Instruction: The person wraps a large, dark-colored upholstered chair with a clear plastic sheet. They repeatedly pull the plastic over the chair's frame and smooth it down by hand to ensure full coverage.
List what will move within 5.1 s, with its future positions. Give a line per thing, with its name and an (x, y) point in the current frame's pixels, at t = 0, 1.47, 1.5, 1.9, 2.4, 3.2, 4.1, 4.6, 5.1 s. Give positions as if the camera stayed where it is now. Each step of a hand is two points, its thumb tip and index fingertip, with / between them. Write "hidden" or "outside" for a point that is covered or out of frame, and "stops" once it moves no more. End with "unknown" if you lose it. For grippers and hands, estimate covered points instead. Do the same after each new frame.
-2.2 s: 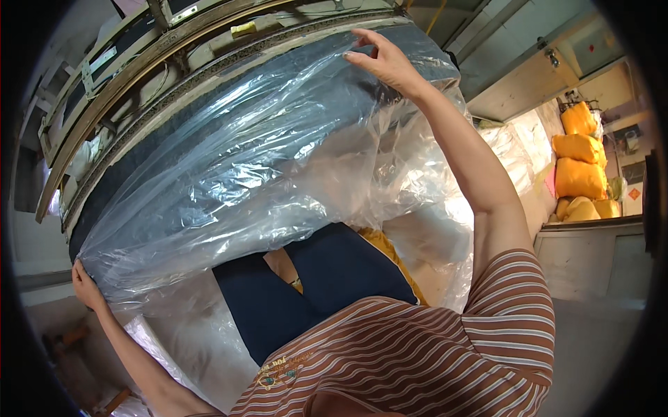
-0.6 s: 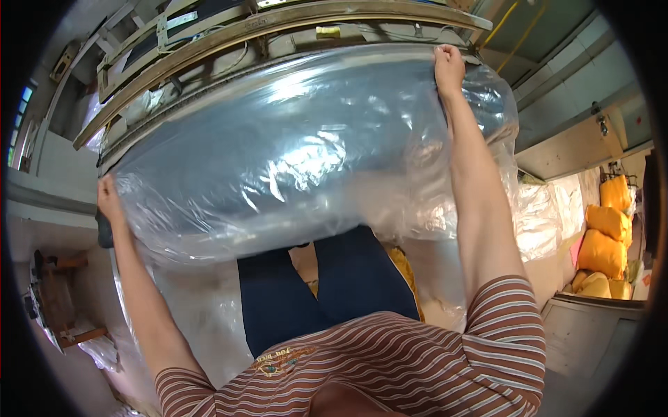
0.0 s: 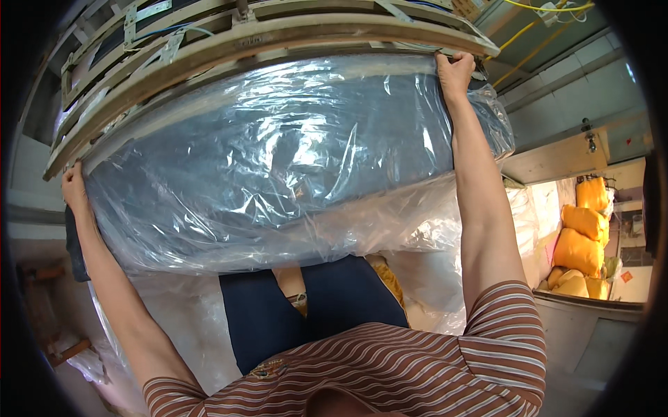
clear plastic sheet: (287, 167) (353, 225) (358, 225) (412, 208) (388, 186) (252, 222) (166, 253) (274, 324) (398, 261)
left hand: (77, 161)/(79, 165) (110, 255)/(108, 246) (136, 224)/(138, 211) (414, 133)/(418, 122) (84, 172)/(88, 166) (64, 204)/(65, 201) (61, 207)/(62, 202) (71, 189)/(72, 185) (76, 186)/(74, 185)
right hand: (440, 53)/(454, 55) (410, 149)/(402, 129) (411, 152)/(403, 130) (448, 159)/(418, 146) (492, 125)/(500, 118) (485, 83)/(495, 78) (77, 247)/(87, 246) (504, 416)/(484, 406) (630, 158)/(637, 153)

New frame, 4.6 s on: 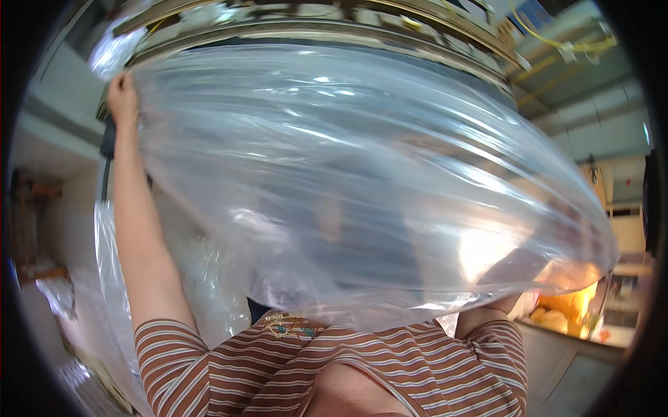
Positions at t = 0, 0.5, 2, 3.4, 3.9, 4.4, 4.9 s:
clear plastic sheet: (355, 188) (448, 166) (376, 159) (310, 121) (289, 115) (253, 133) (369, 152)
left hand: (128, 74)/(127, 73) (132, 74)/(128, 75) (32, 237)/(33, 230) (120, 64)/(123, 65) (112, 66)/(117, 68) (87, 112)/(89, 112) (164, 51)/(166, 37)
right hand: (555, 264)/(538, 252) (616, 164)/(623, 161) (469, 88)/(472, 88) (509, 79)/(510, 84) (511, 86)/(513, 87) (511, 116)/(515, 110) (459, 106)/(471, 92)

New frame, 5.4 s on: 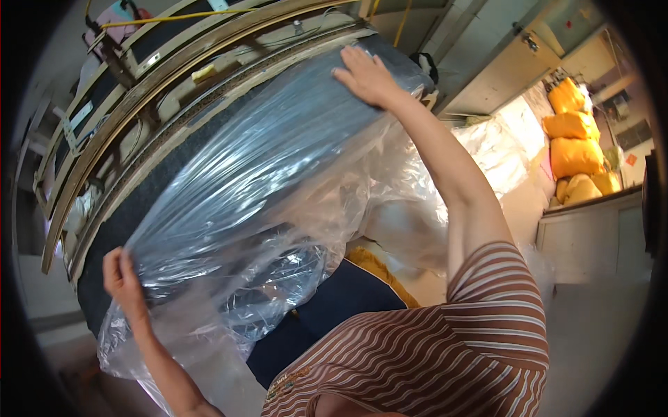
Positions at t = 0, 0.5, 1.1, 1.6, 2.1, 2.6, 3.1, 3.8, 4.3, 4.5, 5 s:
clear plastic sheet: (277, 203) (253, 241) (225, 211) (233, 205) (242, 205) (239, 218) (227, 214) (240, 235) (244, 241) (244, 201) (251, 191)
left hand: (119, 259)/(120, 261) (146, 404)/(137, 397) (86, 341)/(84, 332) (75, 244)/(76, 244) (78, 254)/(79, 258) (89, 303)/(81, 298) (280, 263)/(276, 252) (180, 321)/(171, 299) (67, 282)/(73, 288) (77, 310)/(76, 311) (71, 327)/(69, 329)
right hand: (334, 79)/(344, 56) (278, 125)/(271, 104) (259, 37)/(262, 38) (280, 47)/(287, 44) (288, 40)/(302, 40) (272, 100)/(284, 91) (287, 86)/(287, 85) (246, 307)/(239, 295) (451, 119)/(449, 118) (455, 17)/(464, 19) (362, 47)/(369, 32)

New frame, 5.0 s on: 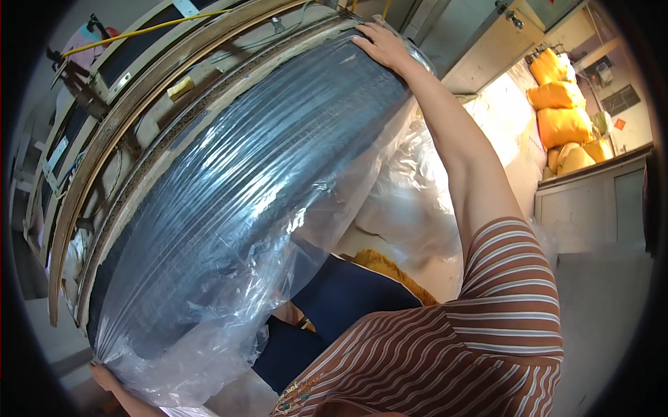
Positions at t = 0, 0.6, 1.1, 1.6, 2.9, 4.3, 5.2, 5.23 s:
clear plastic sheet: (250, 198) (239, 182) (235, 176) (239, 135) stops
clear plastic sheet: hidden (413, 181) (413, 194) (489, 206) (255, 355) (186, 376) (200, 355) (207, 347)
left hand: (90, 362)/(89, 363) (129, 255)/(121, 236) (121, 250)/(114, 234) (386, 198)/(390, 177) (107, 344)/(99, 342) (116, 368)/(116, 369) (101, 356)/(103, 353) (101, 358)/(103, 356)
right hand: (352, 39)/(357, 22) (423, 123)/(424, 133) (447, 180)/(445, 178) (501, 195)/(500, 193) outside (215, 233)/(223, 229) (363, 252)/(369, 245) (380, 249)/(387, 241)

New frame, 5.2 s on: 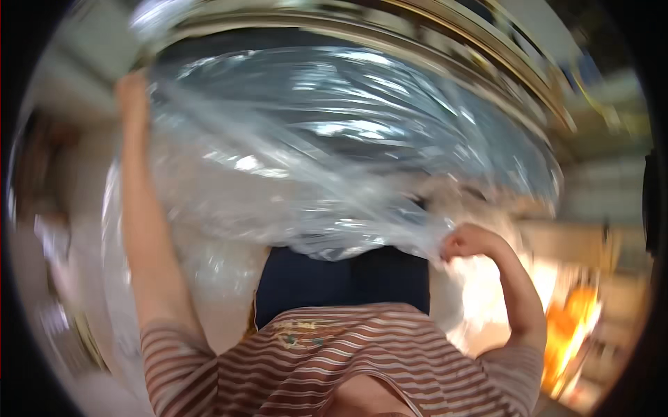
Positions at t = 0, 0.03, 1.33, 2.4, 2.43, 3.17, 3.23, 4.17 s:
clear plastic sheet: (292, 182) (305, 185) (400, 182) (401, 152) (393, 146) (370, 133) (369, 133) (420, 170)
left hand: (139, 73)/(141, 76) (137, 74)/(138, 78) (43, 132)/(47, 134) (93, 71)/(98, 73) (111, 59)/(112, 63) (192, 21)/(184, 28) (195, 21)/(191, 30) unknown
right hand: (453, 250)/(455, 251) (452, 261)/(454, 262) (515, 154)/(519, 141) (570, 131)/(570, 128) (564, 130)/(567, 127) (549, 132)/(550, 135) (551, 135)/(552, 139) (504, 171)/(515, 154)

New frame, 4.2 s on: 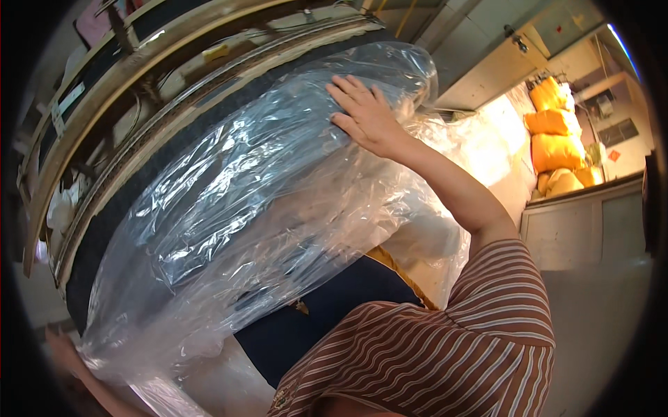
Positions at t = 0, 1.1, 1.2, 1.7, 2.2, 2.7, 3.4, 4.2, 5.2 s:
clear plastic sheet: (266, 208) (291, 199) (287, 198) (272, 211) (274, 227) (240, 203) (235, 193) (209, 261) (179, 320)
right hand: (346, 117)/(344, 86) (358, 61)/(365, 52) (352, 63)/(361, 57) (325, 64)/(333, 62) (313, 38)/(313, 39) (329, 28)/(333, 28) (349, 15)/(357, 21) (266, 149)/(237, 135) (238, 323)/(226, 315)

